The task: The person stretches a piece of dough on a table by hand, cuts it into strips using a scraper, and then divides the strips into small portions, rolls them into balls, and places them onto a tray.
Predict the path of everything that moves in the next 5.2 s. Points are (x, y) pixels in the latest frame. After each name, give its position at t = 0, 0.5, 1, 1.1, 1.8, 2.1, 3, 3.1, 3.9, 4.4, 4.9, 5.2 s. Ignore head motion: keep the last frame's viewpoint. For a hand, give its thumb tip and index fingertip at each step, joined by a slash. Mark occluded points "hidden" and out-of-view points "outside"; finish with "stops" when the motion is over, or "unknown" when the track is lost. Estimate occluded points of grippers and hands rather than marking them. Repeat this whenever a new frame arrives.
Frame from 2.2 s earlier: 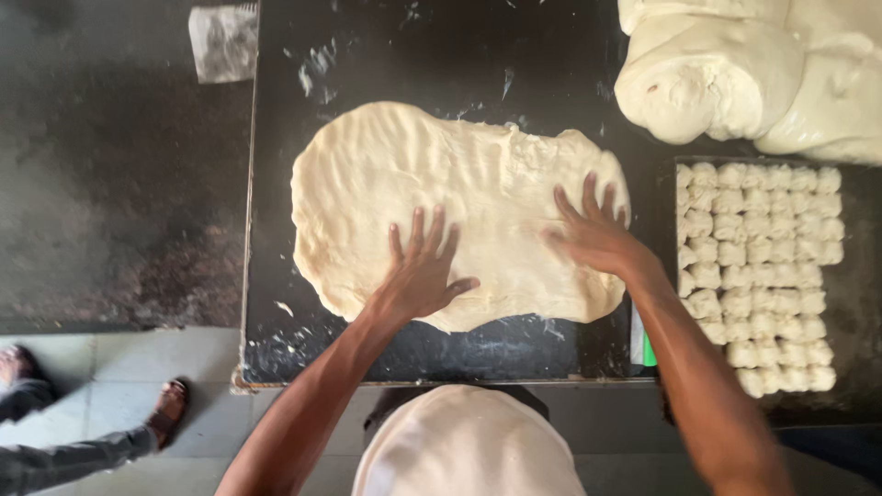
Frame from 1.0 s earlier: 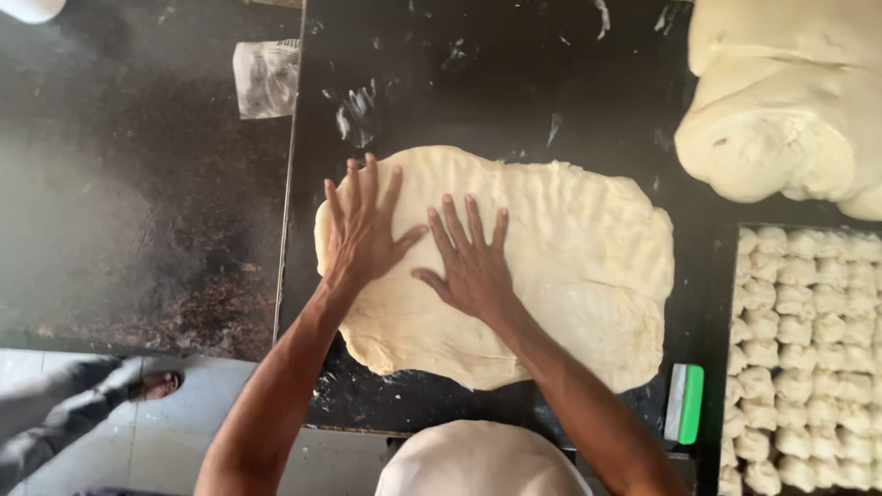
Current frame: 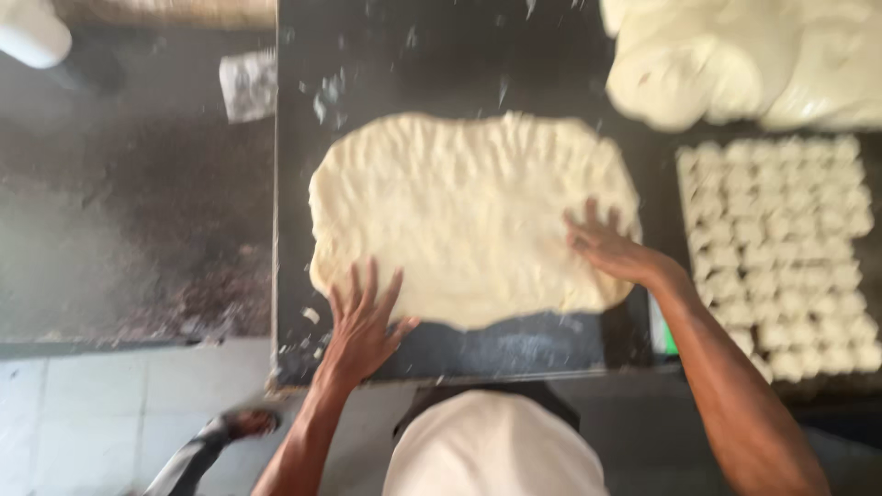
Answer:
flattened dough sheet: (471, 220) (458, 235) (458, 235) (458, 235) (458, 235) (486, 229) (451, 241) (452, 224) (459, 233) stops
green-handled dough scraper: (663, 331) (663, 331) (663, 331) (663, 331) (663, 331) (663, 331) (663, 331) (663, 331) (649, 320) (616, 322) (640, 353) (525, 388)
left hand: (417, 320)/(397, 269) (403, 299)/(380, 257) (380, 333)/(352, 298) (389, 326)/(362, 291) (484, 186)/(495, 152) (401, 247)/(381, 200) (451, 170)/(409, 124) (503, 234)/(479, 181) (392, 311)/(357, 256) (346, 351)/(327, 312) (368, 233)/(308, 185) (387, 218)/(348, 164)
right hand: (583, 235)/(573, 232) (629, 149)/(617, 150) unknown

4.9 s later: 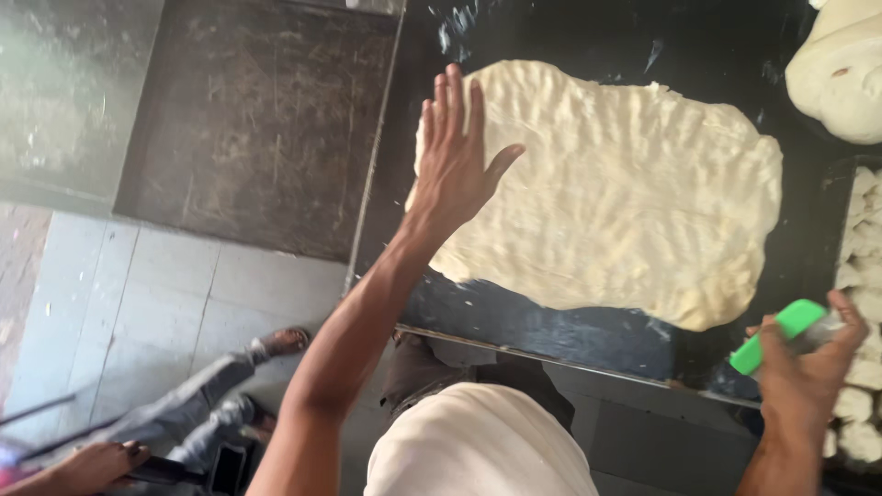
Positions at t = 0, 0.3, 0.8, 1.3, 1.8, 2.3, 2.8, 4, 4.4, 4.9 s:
green-handled dough scraper: (786, 338) (654, 341) (537, 234) (546, 213) (554, 194) (562, 177) hidden (579, 35) hidden hidden
left hand: (517, 152)/(468, 90) (524, 144)/(497, 78) (393, 161)/(382, 127) (386, 194)/(384, 167) (434, 136)/(428, 110) (459, 159)/(445, 129) (456, 156)/(446, 133) (459, 158)/(452, 137) (466, 152)/(457, 129) (467, 162)/(461, 142)
right hand: (757, 321)/(815, 293) (725, 337)/(666, 297) (549, 200)/(562, 191) (460, 73)/(469, 28) (474, 202)/(486, 173) (560, 148)/(560, 141) (502, 60)/(510, 21) (569, 50)/(580, 30) (557, 122)/(570, 88) (553, 225)/(566, 199)

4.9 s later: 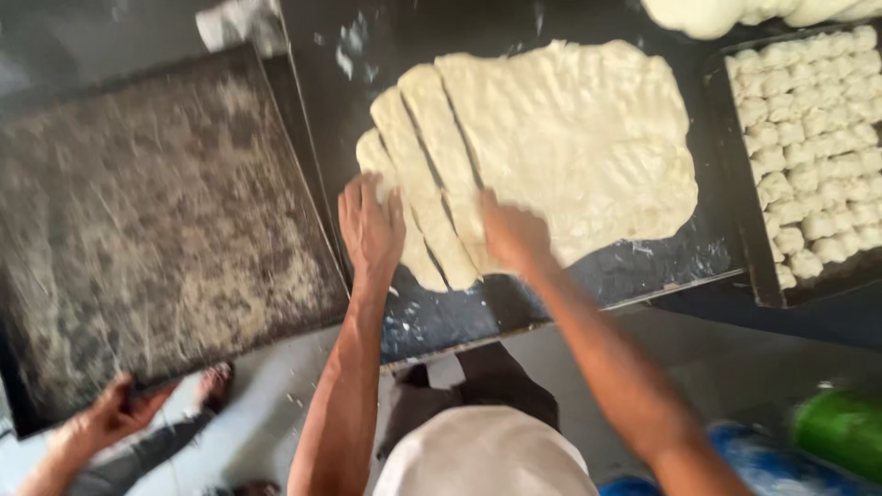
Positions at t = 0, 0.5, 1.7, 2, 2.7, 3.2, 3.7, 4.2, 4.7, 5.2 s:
green-handled dough scraper: hidden hidden (597, 116) (523, 99) (558, 196) (544, 172) (562, 164) (579, 156) (594, 214) (575, 63)
left hand: (393, 201)/(379, 186) (386, 200)/(363, 183) (381, 198)/(367, 186) (383, 186)/(370, 176) (377, 175)/(365, 166) (380, 181)/(367, 165) (495, 381)/(491, 389) (502, 378)/(513, 356) (492, 356)/(488, 346) (404, 362)/(402, 377)
right hand: (489, 221)/(489, 194) (453, 58)/(458, 20) (591, 101)/(594, 91) (514, 95)/(526, 73) (526, 133)/(526, 123) (542, 184)/(549, 165) (521, 41)/outside (561, 159)/(569, 127) (569, 174)/(583, 155) (573, 88)/(586, 42)

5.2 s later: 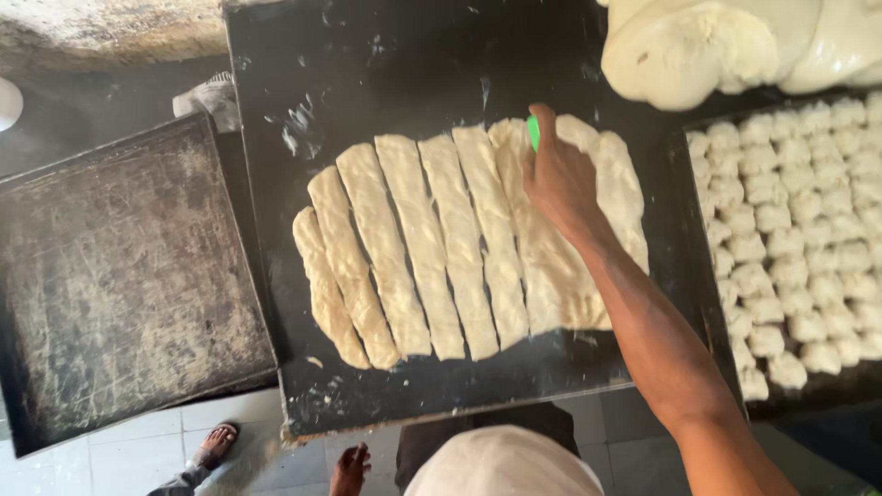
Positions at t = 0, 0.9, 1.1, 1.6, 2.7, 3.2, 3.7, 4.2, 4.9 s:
green-handled dough scraper: (533, 134) (550, 246) (558, 211) (577, 130) (652, 66) (633, 208) (622, 222) (606, 240) (606, 240)
long dough strip: (386, 251) (386, 251) (386, 251) (386, 251) (386, 251) (386, 251) (386, 251) (386, 251) (408, 239)
left hand: (371, 418)/(374, 429) (336, 307)/(348, 297) (338, 280)/(329, 266) (353, 303)/(320, 282) (343, 307)/(320, 291) (345, 312)/(323, 294) (333, 322)/(316, 303) (346, 311)/(322, 292) (347, 296)/(315, 283)
right hand: (533, 158)/(543, 112) (547, 246)/(552, 216) (551, 268)/(555, 239) (569, 113)/(578, 87) (631, 104)/(644, 81) (622, 178)/(626, 156) (630, 256)/(643, 231) (528, 217)/(563, 158) (355, 192)/(365, 154)

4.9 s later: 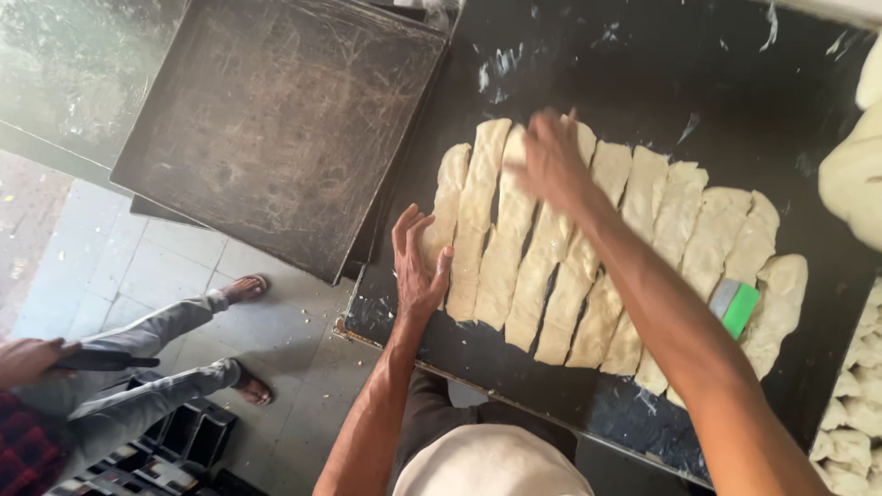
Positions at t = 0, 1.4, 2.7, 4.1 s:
long dough strip: (509, 231) (518, 371) (548, 401) (515, 370)
left hand: (453, 246)/(432, 218) (568, 432)/(588, 382) (493, 394)/(495, 359) (368, 353)/(384, 297)
right hand: (501, 166)/(528, 139) (643, 453)/(648, 417) (559, 452)/(618, 409) (355, 386)/(418, 326)

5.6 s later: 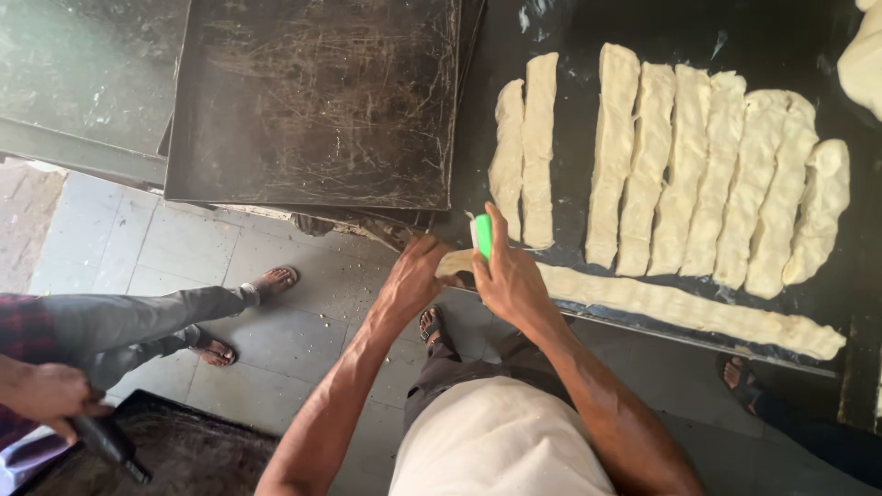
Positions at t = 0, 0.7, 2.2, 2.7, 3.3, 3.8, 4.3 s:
green-handled dough scraper: (480, 237) (557, 249) (750, 296) (820, 310) (813, 167) stops
long dough strip: (641, 299) (658, 319) hidden hidden hidden hidden hidden
small dough piece: hidden (444, 259) (552, 288) (563, 284) (524, 215) (529, 266) (590, 142)
small dough end piece: hidden hidden (818, 378) (818, 378) (818, 378) (801, 285) hidden
left hand: (457, 286)/(452, 248) (438, 273)/(428, 232) (562, 293)/(560, 264) (557, 277)/(558, 248) (539, 245)/(551, 207) (533, 269)/(524, 234) (599, 142)/(597, 120)
right hand: (479, 257)/(498, 209) (543, 266)/(565, 233) (722, 301)/(748, 287) (786, 311)/(812, 300) outside (786, 304)/(797, 285) (584, 176)/(577, 163)

